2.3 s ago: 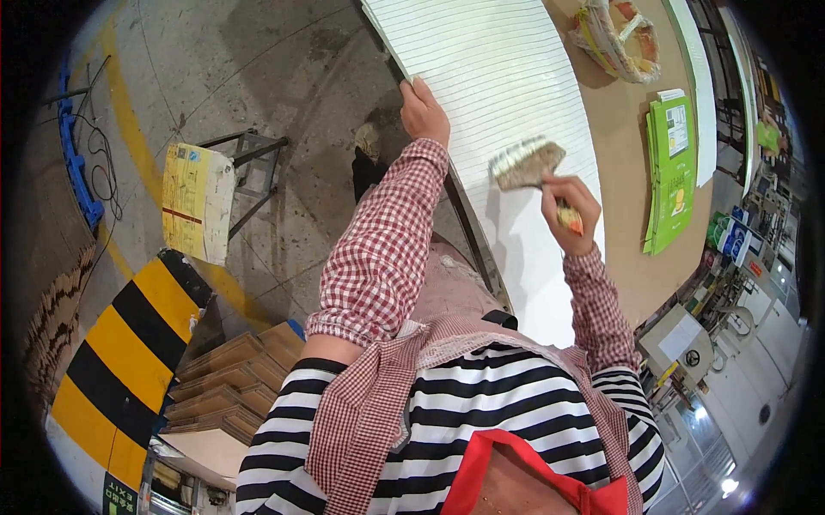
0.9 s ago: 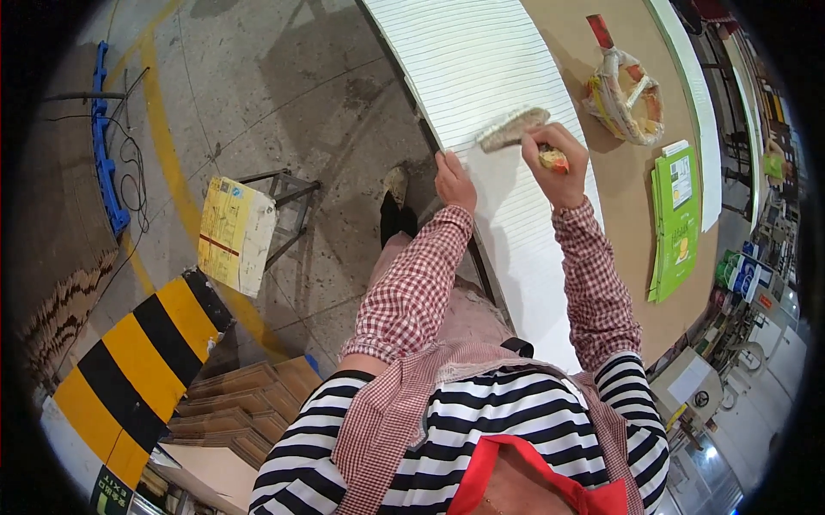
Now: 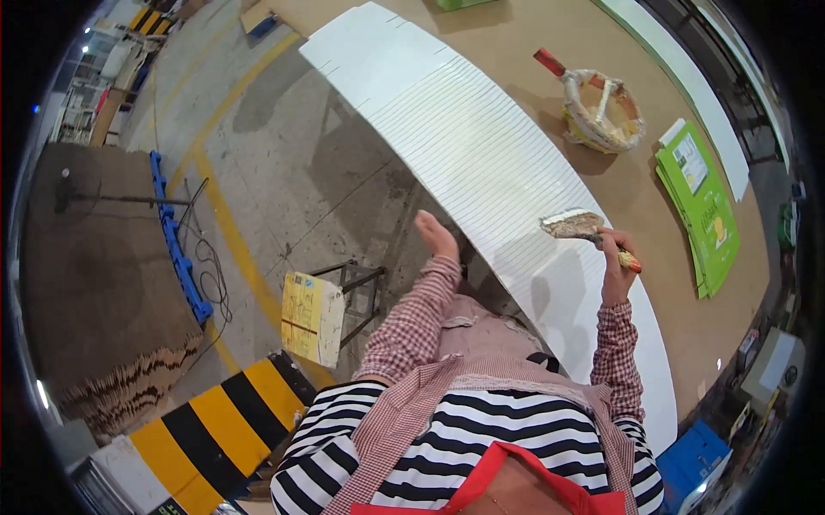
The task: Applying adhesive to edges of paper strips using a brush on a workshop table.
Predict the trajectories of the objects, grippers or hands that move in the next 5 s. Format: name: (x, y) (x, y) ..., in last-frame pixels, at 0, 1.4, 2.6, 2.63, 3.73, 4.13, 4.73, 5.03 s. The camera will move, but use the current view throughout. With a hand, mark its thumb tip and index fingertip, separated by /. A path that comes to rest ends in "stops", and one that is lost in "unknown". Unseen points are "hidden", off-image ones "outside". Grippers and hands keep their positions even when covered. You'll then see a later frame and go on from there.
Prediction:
wide glue brush with yellow-red handle: (586, 232) (532, 161) (625, 312) (623, 314) (631, 328) (625, 341) (693, 263) (685, 231)
plastic-lined glue pot with red handle: (602, 112) (602, 112) (607, 122) (604, 122) (648, 159) (661, 218) stops
right hand: (605, 237)/(602, 239) (545, 165)/(543, 165) (644, 339)/(639, 330) (642, 342)/(637, 335) (635, 367)/(638, 354) (623, 385)/(630, 372) (707, 276)/(701, 271) (691, 222)/(688, 239)

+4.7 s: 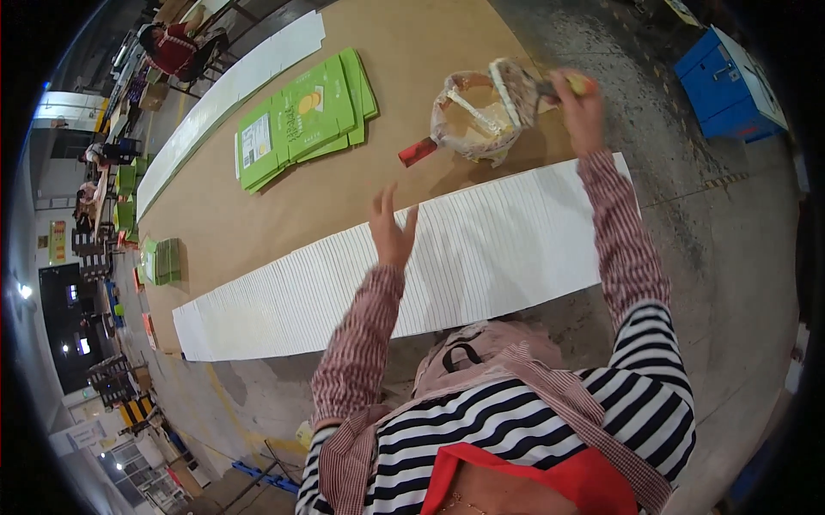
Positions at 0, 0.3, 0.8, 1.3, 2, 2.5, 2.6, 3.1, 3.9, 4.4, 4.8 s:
wide glue brush with yellow-red handle: (538, 89) (496, 74) (483, 83) (490, 75) (521, 49) (501, 34) (399, 86) (257, 307) (258, 303) (379, 257) (260, 305)
left hand: (415, 210)/(394, 186) (387, 352)/(369, 344) (409, 408)/(401, 411) (418, 410)/(410, 415) (409, 396)/(403, 401) (298, 344)/(297, 348) (283, 352)/(281, 356) (286, 338)/(282, 343) (285, 344)/(280, 353) (289, 341)/(284, 347) (291, 333)/(285, 341)
right hand: (559, 74)/(552, 77) (486, 63)/(507, 71) (475, 79)/(491, 76) (487, 50)/(497, 55) (514, 34)/(528, 32) (528, 15)/(509, 15) (432, 59)/(414, 65) (255, 306)/(257, 302) (252, 301)/(258, 295) (376, 250)/(379, 246) (259, 305)/(259, 297)

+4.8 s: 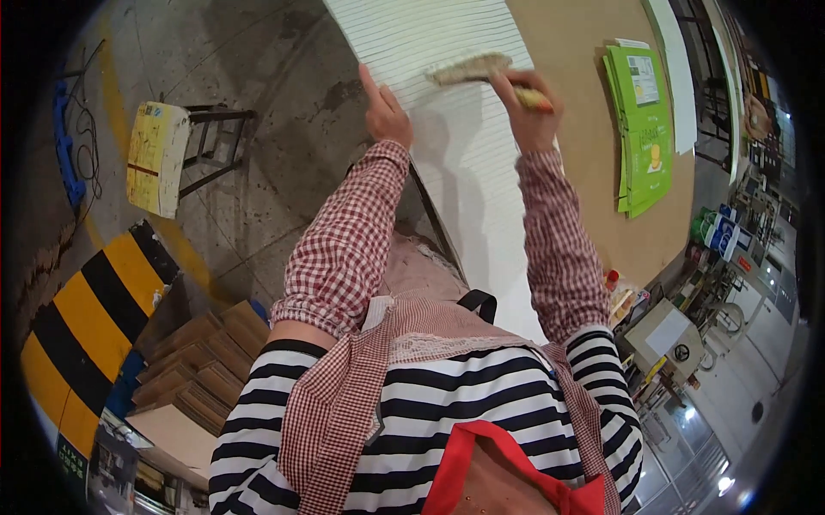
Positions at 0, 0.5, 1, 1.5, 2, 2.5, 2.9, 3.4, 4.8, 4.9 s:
wide glue brush with yellow-red handle: (487, 76) (523, 199) (491, 143) (488, 150) (496, 170) (505, 191) (503, 39) (539, 127) (509, 35) (513, 45)
right hand: (492, 80)/(505, 82) (531, 195)/(539, 200) (500, 133)/(508, 135) (494, 152)/(501, 153) (505, 179)/(511, 176) (516, 205)/(520, 203) (519, 45)/(522, 50) (553, 127)/(554, 132) (526, 31)/(522, 37) (529, 40)/(526, 46)

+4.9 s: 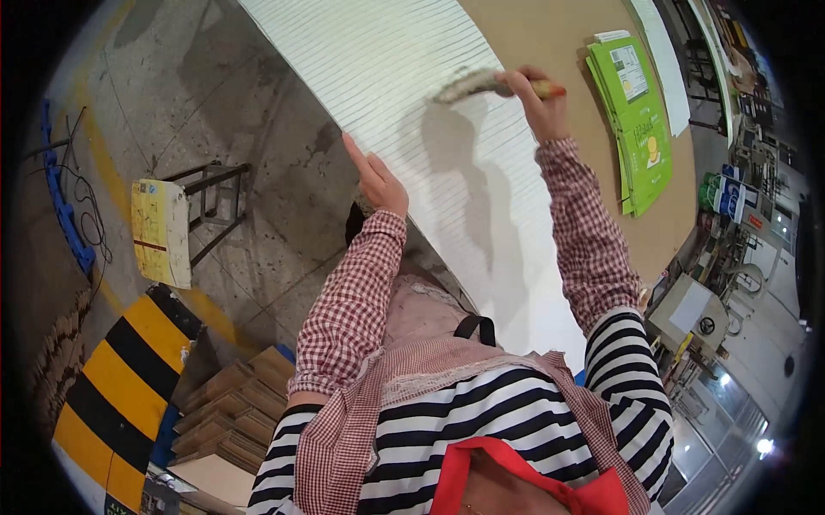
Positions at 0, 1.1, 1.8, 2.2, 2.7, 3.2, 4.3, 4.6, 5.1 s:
wide glue brush with yellow-red handle: (494, 85) (514, 141) (531, 175) (536, 207) (550, 225) (507, 91) (454, 47) (508, 177) (520, 247)
left hand: (370, 155)/(343, 137) (365, 152)/(339, 134) (358, 151)/(330, 134) (356, 152)/(326, 135) (356, 149)/(328, 132) (364, 154)/(335, 137) (372, 151)/(346, 135) (367, 154)/(343, 140) (409, 213)/(384, 193)
right hand: (509, 78)/(508, 83) (533, 134)/(531, 139) (549, 169)/(545, 171) (553, 199)/(549, 201) (564, 215)/(560, 219) (525, 85)/(520, 87) (467, 48)/(475, 52) (510, 161)/(517, 160) (531, 244)/(539, 248)

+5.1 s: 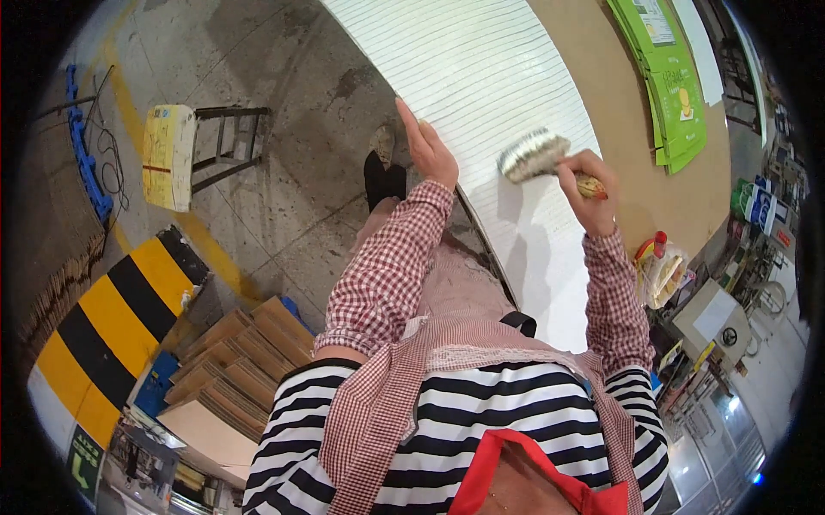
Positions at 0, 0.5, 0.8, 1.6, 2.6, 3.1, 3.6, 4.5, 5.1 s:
wide glue brush with yellow-red handle: (548, 162) (494, 99) (532, 152) (531, 157) (570, 115) (556, 116) (590, 198) (638, 205) (589, 84)
left hand: (424, 122)/(399, 102) (431, 119)/(403, 100) (429, 122)/(402, 102) (463, 178)/(440, 157) (460, 177)/(436, 157) (460, 178)/(439, 156) (455, 179)/(434, 155) (456, 179)/(435, 159) (462, 186)/(439, 163)
right hand: (560, 159)/(569, 166) (513, 107)/(517, 105) (540, 161)/(546, 161) (547, 170)/(551, 168) (580, 123)/(585, 123) (567, 110)/(573, 113) (599, 196)/(597, 199) (667, 222)/(657, 208) (618, 74)/(603, 75)

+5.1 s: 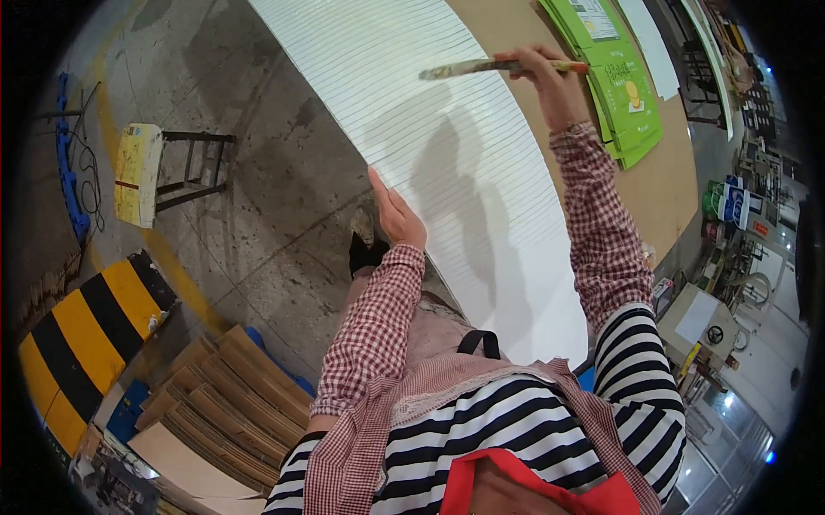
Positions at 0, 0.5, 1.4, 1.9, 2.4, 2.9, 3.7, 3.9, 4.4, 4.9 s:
wide glue brush with yellow-red handle: (496, 66) (514, 124) (536, 189) (545, 193) (488, 78) (584, 228) (652, 285) (640, 262) (645, 266) (645, 268)
left hand: (389, 190)/(366, 170) (391, 190)/(371, 171) (387, 189)/(365, 171) (387, 188)/(365, 171) (399, 191)/(378, 173) (384, 184)/(362, 166) (394, 237)/(377, 220) (389, 235)/(374, 218) (392, 235)/(376, 219) (394, 227)/(375, 212)
right hand: (524, 49)/(511, 55) (531, 118)/(528, 121) (550, 182)/(548, 185) (561, 186)/(557, 190) (499, 78)/(500, 84) (608, 242)/(604, 236) (664, 287)/(663, 285) (647, 261)/(643, 265) (659, 265)/(657, 264) (663, 273)/(661, 269)

